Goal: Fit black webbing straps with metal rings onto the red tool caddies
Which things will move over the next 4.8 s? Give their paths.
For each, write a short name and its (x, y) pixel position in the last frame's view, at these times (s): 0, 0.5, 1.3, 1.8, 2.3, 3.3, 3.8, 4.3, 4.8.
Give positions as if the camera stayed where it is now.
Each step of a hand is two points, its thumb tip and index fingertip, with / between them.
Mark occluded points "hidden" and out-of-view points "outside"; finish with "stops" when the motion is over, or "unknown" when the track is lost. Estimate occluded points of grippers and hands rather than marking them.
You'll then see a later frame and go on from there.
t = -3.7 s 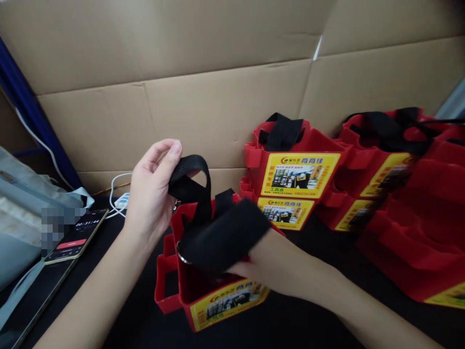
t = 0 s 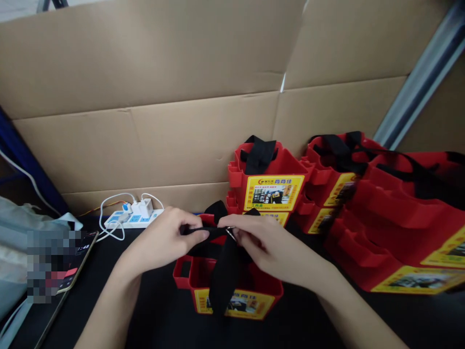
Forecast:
red tool caddy with yellow label: (232, 271) (232, 271) (232, 271) (216, 266) (191, 266) (201, 262) (196, 261) (187, 264) (185, 264)
black webbing strap with metal rings: (224, 247) (226, 240) (221, 230) (219, 238) (216, 273) (232, 250) (208, 266) (197, 252) (209, 242)
left hand: (208, 233)/(197, 245) (186, 195)/(185, 198) (158, 195)/(159, 195) (195, 223)/(195, 225) (184, 215)/(184, 221) (188, 215)/(190, 221) (187, 223)/(191, 225) (178, 223)/(183, 226) (179, 223)/(183, 225)
right hand: (246, 228)/(221, 226) (237, 228)/(240, 232) (285, 212)/(287, 214) (243, 225)/(232, 219) (255, 287)/(266, 303) (274, 244)/(273, 250) (240, 210)/(235, 212) (237, 230)/(225, 218) (250, 238)/(237, 218)

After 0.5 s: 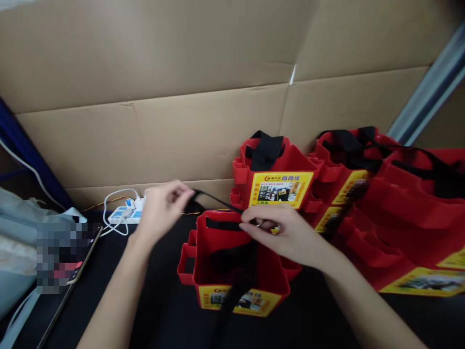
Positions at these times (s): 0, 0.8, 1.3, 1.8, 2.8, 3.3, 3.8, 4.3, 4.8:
red tool caddy with yellow label: (236, 267) (236, 267) (220, 263) (195, 262) (206, 259) (200, 258) (191, 261) stops
black webbing strap with metal rings: (232, 238) (226, 227) (224, 235) (224, 272) (242, 248) (213, 263) (201, 249) (212, 239) (253, 241)
left hand: (189, 191)/(188, 194) (161, 191)/(162, 191) (199, 219)/(199, 222) (187, 212)/(187, 217) (192, 212)/(193, 217) (190, 220)/(194, 222) (181, 219)/(187, 222) stops
right hand: (243, 225)/(245, 229) (293, 209)/(295, 212) (248, 222)/(236, 216) (264, 287)/(273, 302) (285, 243)/(281, 249) (245, 207)/(239, 209) (241, 228)/(229, 215) (254, 235)/(241, 215) (286, 246)/(277, 242)

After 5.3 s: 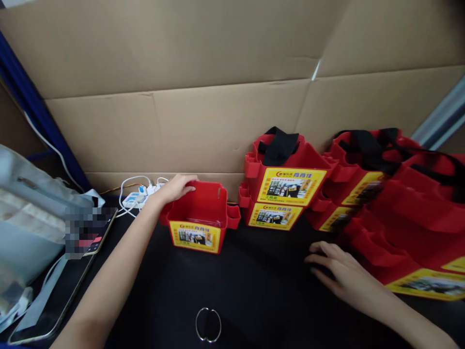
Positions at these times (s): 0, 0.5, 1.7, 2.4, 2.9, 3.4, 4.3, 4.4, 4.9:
red tool caddy with yellow label: (198, 217) (199, 202) (205, 190) stops
black webbing strap with metal rings: (276, 281) hidden (117, 225) (117, 235) stops
red tool caddy with yellow label: (286, 173) (286, 173) (285, 173) (226, 255) (226, 263) stops
black webbing strap with metal rings: (278, 146) (278, 146) (278, 146) (219, 227) (224, 232) (232, 240) (224, 186) (225, 184) (228, 205)
left hand: (195, 186)/(198, 185) (199, 211)/(194, 208) (142, 234)/(138, 216) (183, 226)/(193, 223) (204, 249)/(218, 245) (217, 273)/(234, 278) (211, 180)/(211, 181) (202, 171)/(208, 174) (230, 207)/(230, 202)

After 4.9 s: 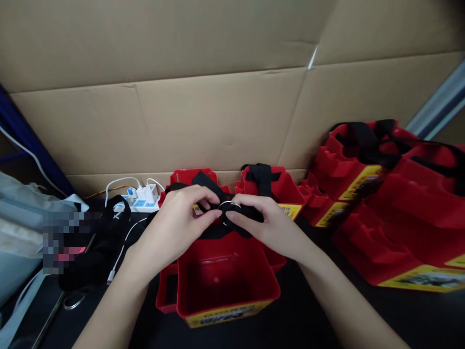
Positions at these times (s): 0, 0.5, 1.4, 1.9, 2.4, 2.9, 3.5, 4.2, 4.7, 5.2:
red tool caddy with yellow label: (222, 271) (222, 271) (222, 271) (222, 271) (222, 271) (216, 277) (206, 269) (204, 264) stops
black webbing strap with metal rings: (222, 208) (221, 198) (232, 215) (235, 222) (247, 202) (209, 221) (214, 246) (215, 246) (216, 246) (234, 251)
left hand: (223, 212)/(223, 206) (215, 209)/(218, 208) (219, 206)/(226, 203) (226, 228)/(230, 219) (108, 166)/(109, 174) (184, 229)/(187, 225) (183, 214)/(181, 222) (185, 212)/(184, 220) (185, 214)/(184, 220) (184, 215)/(176, 223)
right hand: (229, 210)/(230, 219) (233, 205)/(226, 198) (221, 223)/(216, 192) (239, 231)/(239, 237) (382, 190)/(396, 203) (196, 245)/(195, 225) (207, 237)/(219, 239) unknown

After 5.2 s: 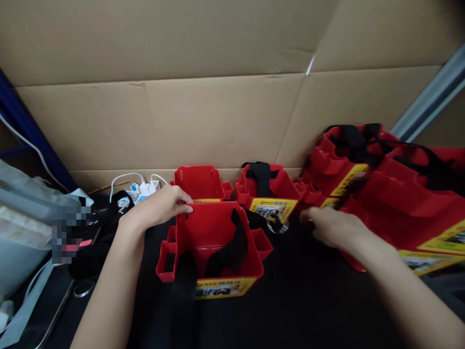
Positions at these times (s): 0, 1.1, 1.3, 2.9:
red tool caddy with yellow label: (217, 250) (225, 252) (213, 269) (214, 260)
black webbing strap with metal rings: (236, 242) (261, 253) hidden (307, 260)
left hand: (192, 207)/(184, 215) (199, 210)/(189, 216) (195, 213)/(186, 221) (176, 275)/(174, 285)
right hand: (308, 215)/(298, 214) (260, 211)/(250, 210) unknown

